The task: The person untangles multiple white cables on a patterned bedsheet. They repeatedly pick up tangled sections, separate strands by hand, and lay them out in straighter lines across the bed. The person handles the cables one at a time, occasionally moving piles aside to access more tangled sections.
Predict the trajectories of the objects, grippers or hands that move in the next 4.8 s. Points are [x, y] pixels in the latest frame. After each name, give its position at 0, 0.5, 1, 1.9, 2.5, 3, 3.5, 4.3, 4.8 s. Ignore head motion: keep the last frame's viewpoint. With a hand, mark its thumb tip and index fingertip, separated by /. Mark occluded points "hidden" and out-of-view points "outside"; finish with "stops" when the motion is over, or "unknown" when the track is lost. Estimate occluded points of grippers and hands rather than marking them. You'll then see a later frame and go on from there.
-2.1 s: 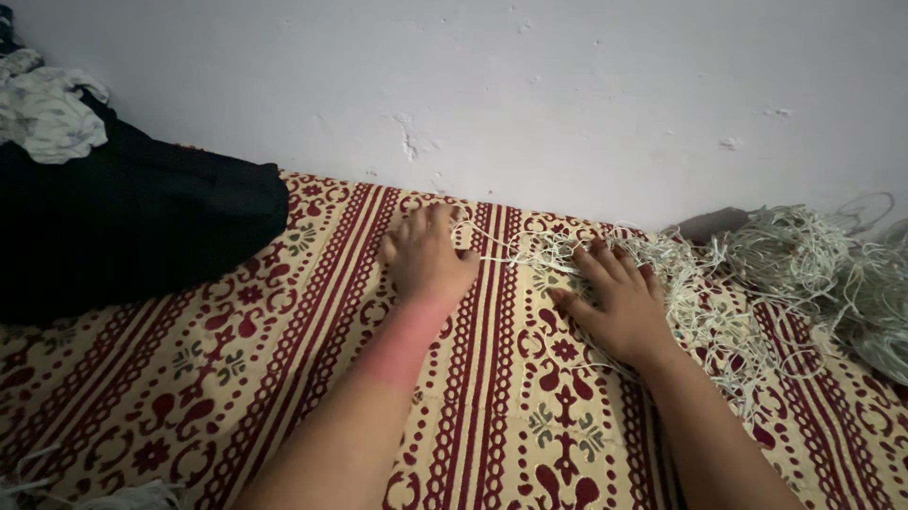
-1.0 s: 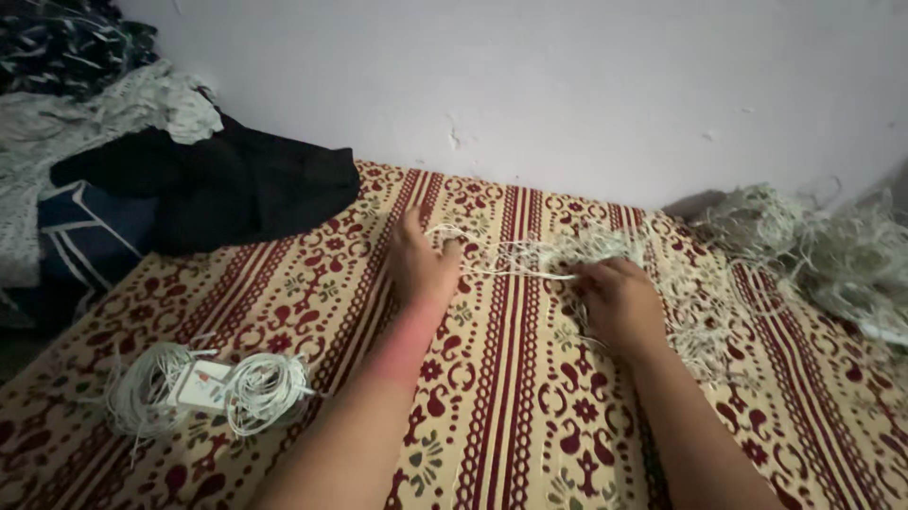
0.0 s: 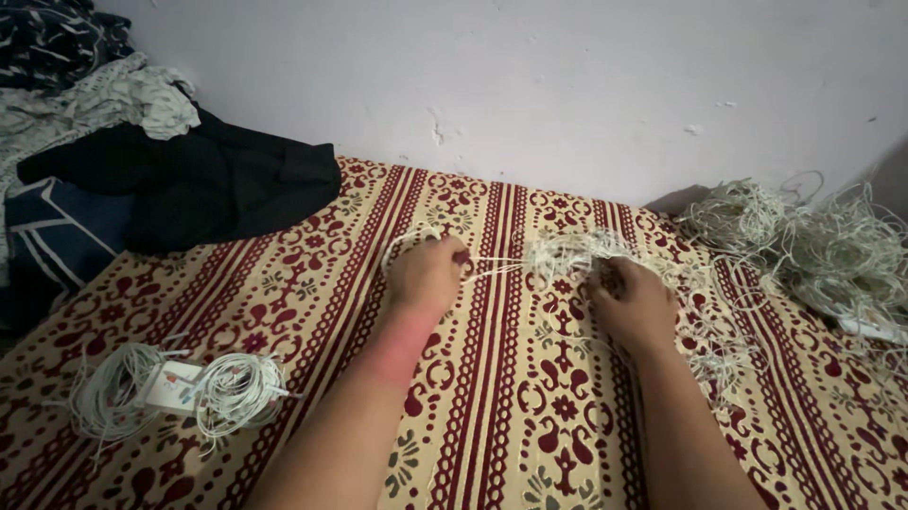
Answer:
loose tangled white cable: [567, 258] [545, 280] [583, 280] [585, 266] [554, 255] [552, 274] [552, 281] [573, 284] [557, 269]
left hand: [454, 263]/[462, 254] [483, 266]/[485, 238] [528, 311]/[525, 270] [420, 230]/[431, 223] [494, 266]/[500, 218] [496, 279]/[495, 240] [486, 282]/[485, 238] [480, 265]/[482, 253] [480, 259]/[479, 230]
right hand: [590, 285]/[609, 265] [599, 283]/[583, 276] [649, 276]/[650, 265] [752, 282]/[703, 279] [541, 318]/[528, 268] [614, 266]/[618, 255] [578, 280]/[573, 265] [632, 263]/[625, 244] [556, 288]/[577, 283]

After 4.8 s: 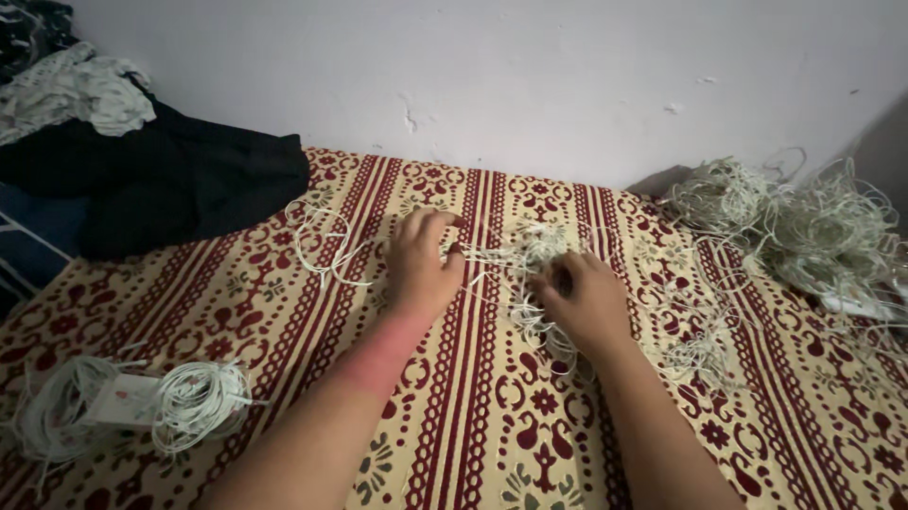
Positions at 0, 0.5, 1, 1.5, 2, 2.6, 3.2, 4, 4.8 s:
loose tangled white cable: [533, 258] [497, 237] [504, 272] [519, 271] [495, 271] [509, 278] [501, 292] [501, 304] [534, 279]
left hand: [453, 252]/[450, 221] [471, 262]/[468, 232] [464, 262]/[459, 230] [461, 262]/[464, 238] [484, 274]/[476, 254] [482, 272]/[476, 258] [489, 279]/[483, 259] [497, 279]/[495, 275] [517, 286]/[514, 291]
right hand: [532, 278]/[555, 271] [484, 306]/[486, 270] [527, 287]/[546, 269] [598, 258]/[599, 247] [504, 287]/[506, 244] [545, 265]/[533, 250] [506, 285]/[492, 256] [512, 274]/[520, 253] [559, 260]/[565, 233]

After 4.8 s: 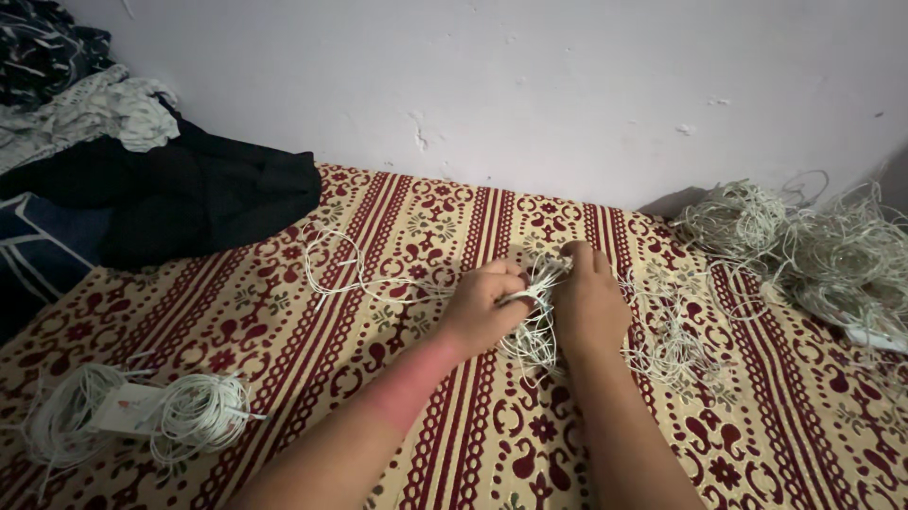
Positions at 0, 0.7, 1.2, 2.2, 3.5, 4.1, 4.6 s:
loose tangled white cable: [539, 300] [502, 291] [482, 247] [464, 260] [492, 255] [495, 252] [518, 259]
left hand: [522, 308]/[519, 312] [472, 258]/[475, 241] [457, 262]/[404, 204] [427, 241]/[398, 226] [470, 349]/[486, 260] [483, 334]/[474, 266] [478, 348]/[486, 270]
right hand: [565, 282]/[571, 256] [547, 284]/[533, 256] [563, 297]/[550, 277] [534, 285]/[526, 297] [602, 297]/[607, 265] [560, 309]/[551, 299] [635, 277]/[628, 263]

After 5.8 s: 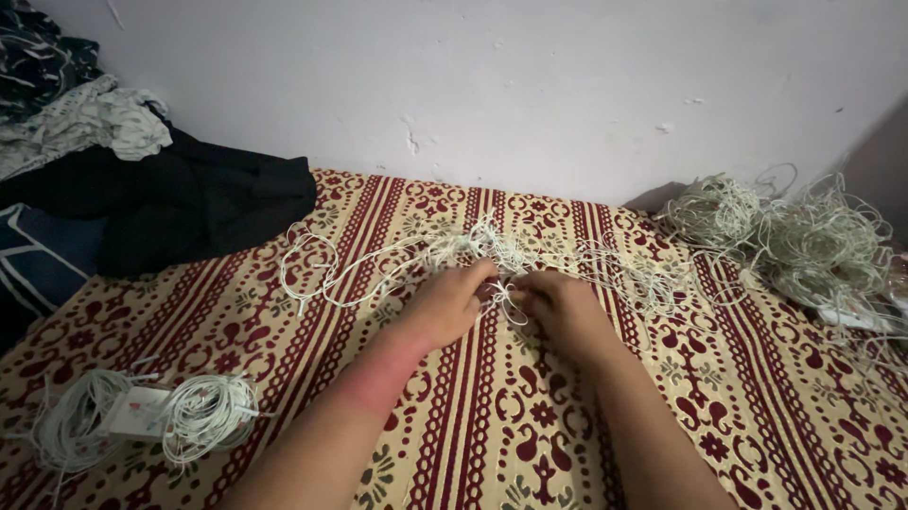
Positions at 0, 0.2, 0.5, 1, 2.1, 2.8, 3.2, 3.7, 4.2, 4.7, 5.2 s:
loose tangled white cable: [490, 252] [485, 253] [486, 253] [488, 258] [492, 257] [487, 255] [486, 255] [486, 257] [488, 259] [488, 266] [438, 247]
left hand: [477, 297]/[490, 284] [488, 301]/[494, 297] [500, 299]/[511, 289] [511, 306]/[523, 298] [483, 312]/[492, 296] [489, 319]/[496, 304] [486, 313]/[497, 306] [479, 312]/[488, 301] [473, 309]/[481, 292] [451, 300]/[463, 267] [418, 272]/[406, 218]
right hand: [524, 302]/[516, 291] [532, 291]/[531, 287] [544, 277]/[544, 278] [551, 268]/[558, 272] [514, 315]/[515, 299] [521, 290]/[515, 288] [511, 302]/[505, 292] [513, 303]/[500, 291] [505, 353]/[485, 305] [533, 346]/[511, 319] [426, 367]/[434, 323]

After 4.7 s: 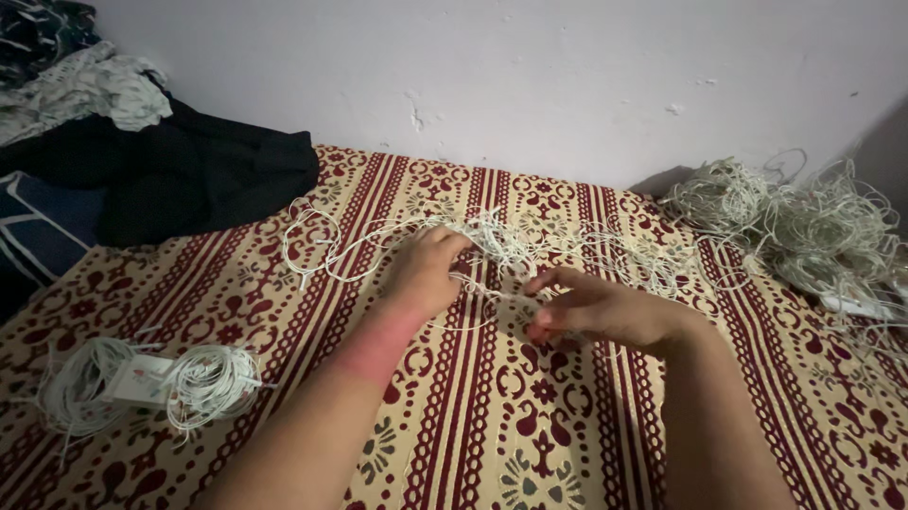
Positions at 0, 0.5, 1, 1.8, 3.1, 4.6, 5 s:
loose tangled white cable: [491, 241] [440, 222] [459, 233] [383, 212] [384, 208] [368, 209] [358, 206]
left hand: [453, 275]/[466, 243] [420, 247]/[409, 193] [435, 232]/[426, 241] [439, 230]/[429, 203] [442, 246]/[424, 213] [460, 258]/[439, 221] [452, 259]/[428, 218]
right hand: [534, 319]/[513, 294] [428, 338]/[436, 296] [528, 298]/[541, 259] [594, 288]/[588, 280] [655, 288]/[658, 274] [539, 321]/[552, 268] [575, 263]/[570, 244]

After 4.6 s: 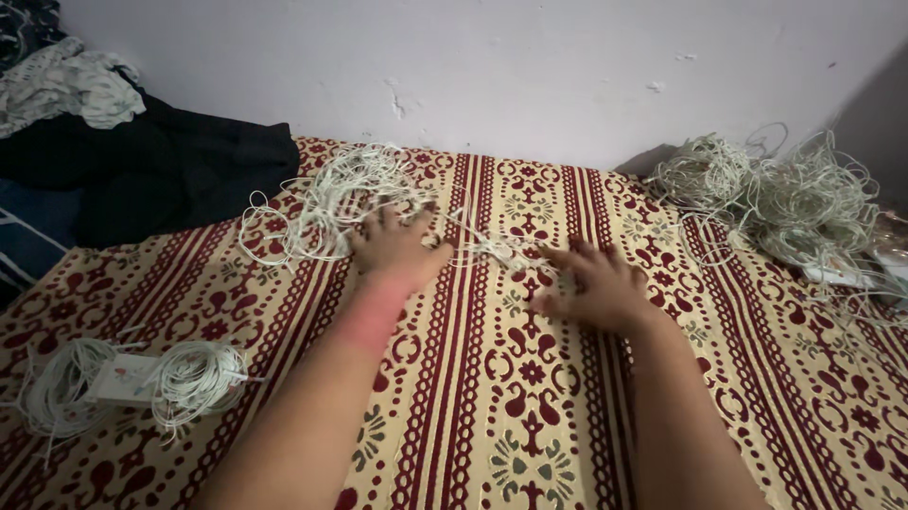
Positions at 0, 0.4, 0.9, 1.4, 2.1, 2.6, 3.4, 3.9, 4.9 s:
loose tangled white cable: [352, 198] [342, 196] [340, 198] [343, 197] [340, 195] [337, 196] [316, 194] stops
left hand: [448, 245]/[425, 209] [440, 247]/[414, 206] [442, 244]/[417, 206] [443, 243]/[418, 206] [492, 262]/[494, 222] [424, 228]/[409, 201] [500, 283]/[509, 244] [483, 285]/[490, 288] [491, 239]/[500, 261]
right hand: [529, 306]/[541, 252] [564, 245]/[558, 226] [532, 279]/[527, 262] [661, 245]/[675, 237] [536, 274]/[522, 250] [651, 250]/[647, 236] [610, 251]/[633, 201] [640, 255]/[647, 229] [529, 242]/[517, 246]

